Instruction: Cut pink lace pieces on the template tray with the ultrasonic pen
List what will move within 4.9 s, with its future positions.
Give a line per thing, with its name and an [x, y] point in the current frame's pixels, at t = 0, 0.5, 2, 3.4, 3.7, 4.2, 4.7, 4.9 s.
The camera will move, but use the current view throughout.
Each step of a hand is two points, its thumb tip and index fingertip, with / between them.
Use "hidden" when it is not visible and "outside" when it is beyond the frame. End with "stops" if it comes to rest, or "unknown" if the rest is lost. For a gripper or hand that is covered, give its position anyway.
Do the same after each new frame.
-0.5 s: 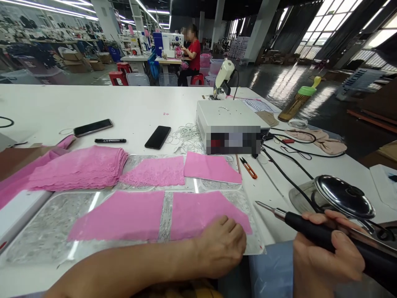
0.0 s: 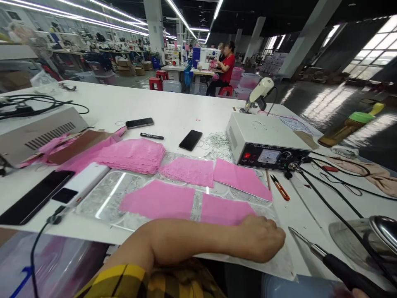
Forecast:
black ultrasonic pen: [343, 267] [298, 241] stops
pink layered lace panel: [228, 212] [190, 200] [154, 136] [136, 155] stops
pink layered lace panel: [161, 201] [161, 201] [154, 138] hidden hidden hidden hidden hidden
pink lace piece: [190, 171] [190, 171] [190, 171] [174, 171] [189, 169] [184, 172] [174, 198] [171, 200]
left hand: [272, 240]/[274, 241] [170, 176]/[171, 179] [112, 117]/[120, 116] [142, 175]/[144, 174] [172, 174]/[172, 174] [173, 168]/[174, 164] [143, 192]/[142, 197] [137, 203]/[138, 204]

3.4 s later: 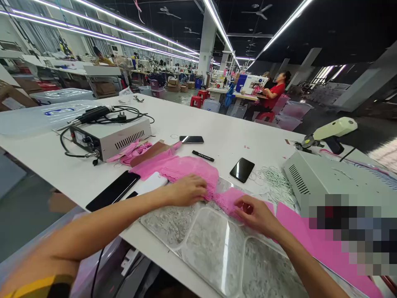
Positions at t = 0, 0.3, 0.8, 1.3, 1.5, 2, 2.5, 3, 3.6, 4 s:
pink lace piece: [231, 201] [245, 203] [241, 205] [233, 237] [231, 239] stops
pink lace piece: hidden hidden hidden [251, 212] [251, 212] [249, 206] [254, 206] stops
left hand: [201, 197]/[202, 196] [227, 203]/[226, 202] [233, 199]/[232, 194] [202, 217]/[201, 223] [196, 228]/[197, 230] [217, 207]/[216, 209] [236, 206]/[233, 205] [236, 215]/[234, 211] [235, 206]/[234, 208] [238, 212]/[236, 207]
right hand: [235, 208]/[235, 207] [243, 214]/[243, 217] [255, 212]/[249, 208] [258, 271]/[240, 262] [253, 277]/[238, 269] [243, 217]/[243, 219] [247, 210]/[255, 221] [247, 211]/[256, 220] [247, 212]/[255, 221] [244, 214]/[247, 220]

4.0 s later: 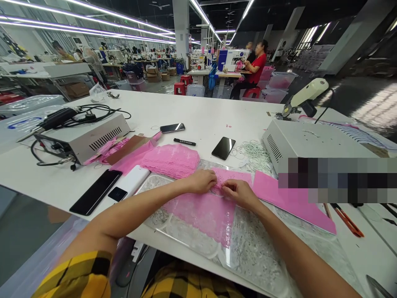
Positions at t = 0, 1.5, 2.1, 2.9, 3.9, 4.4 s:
pink lace piece: [230, 179] [250, 190] [283, 204] [298, 228] [300, 251] [296, 260]
left hand: [218, 188]/[216, 184] [221, 180]/[215, 180] [270, 213]/[273, 197] [269, 188]/[262, 199] [256, 245]/[252, 248] [261, 267]/[271, 245]
right hand: [221, 188]/[225, 193] [278, 167]/[277, 170] [309, 202]/[306, 203] [306, 222]/[299, 221] [349, 297]/[329, 283] [315, 254]/[306, 240]

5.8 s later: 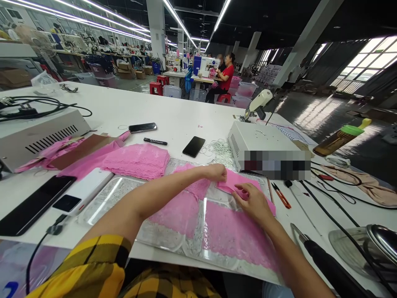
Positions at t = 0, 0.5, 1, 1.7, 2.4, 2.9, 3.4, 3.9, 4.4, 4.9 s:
pink mesh fabric piece: [242, 186] [245, 195] [241, 232] [241, 231] [254, 231] [178, 211] [173, 212] [168, 210] [167, 208] [173, 209]
pink mesh fabric piece: hidden [246, 197] [244, 234] [248, 233] [235, 239] [220, 234] [214, 230] stops
left hand: [228, 184]/[228, 179] [222, 197]/[220, 198] [212, 235]/[210, 240] [214, 233]/[211, 239] [243, 224]/[249, 228] [169, 192]/[165, 193] [158, 197]/[158, 202] [144, 206]/[147, 204] [152, 192]/[152, 197] [159, 210]/[168, 207]
right hand: [234, 192]/[234, 186] [259, 217]/[250, 212] [266, 257]/[253, 250] [270, 260]/[263, 258] [257, 236]/[252, 227] [236, 235]/[235, 229] [202, 205]/[204, 211] [195, 202]/[195, 199] [190, 220]/[187, 220] [197, 212]/[193, 211]

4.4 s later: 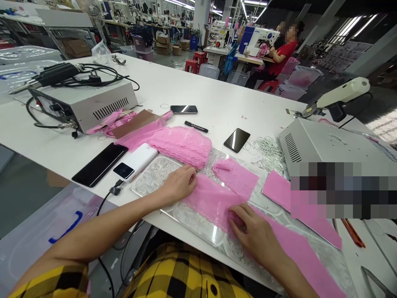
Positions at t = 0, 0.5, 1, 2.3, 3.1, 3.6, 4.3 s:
pink mesh fabric piece: [212, 199] [217, 202] [213, 205] [216, 209] [207, 192] stops
pink mesh fabric piece: [294, 250] [294, 250] [294, 250] [294, 250] [309, 254] [306, 250] [308, 255]
left hand: [193, 177]/[193, 181] [201, 198]/[209, 196] [200, 185]/[207, 184] [203, 207]/[213, 191] [241, 236]/[250, 239] [253, 248]/[249, 245] [261, 251]/[278, 244]
right hand: [233, 217]/[228, 215] [242, 212]/[235, 209] [239, 209]/[232, 207] [246, 217]/[243, 209] [269, 257]/[260, 248] [316, 278]/[311, 269] outside/[342, 282]

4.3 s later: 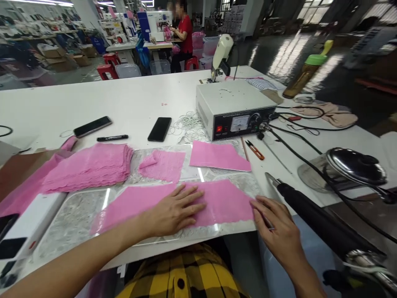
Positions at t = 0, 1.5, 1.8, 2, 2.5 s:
black ultrasonic pen: [316, 222] [361, 217] [377, 241] [390, 261] [388, 260]
left hand: [195, 223]/[207, 206] [234, 219]/[248, 210] stops
right hand: [256, 210]/[250, 202] [329, 202]/[350, 197] unknown

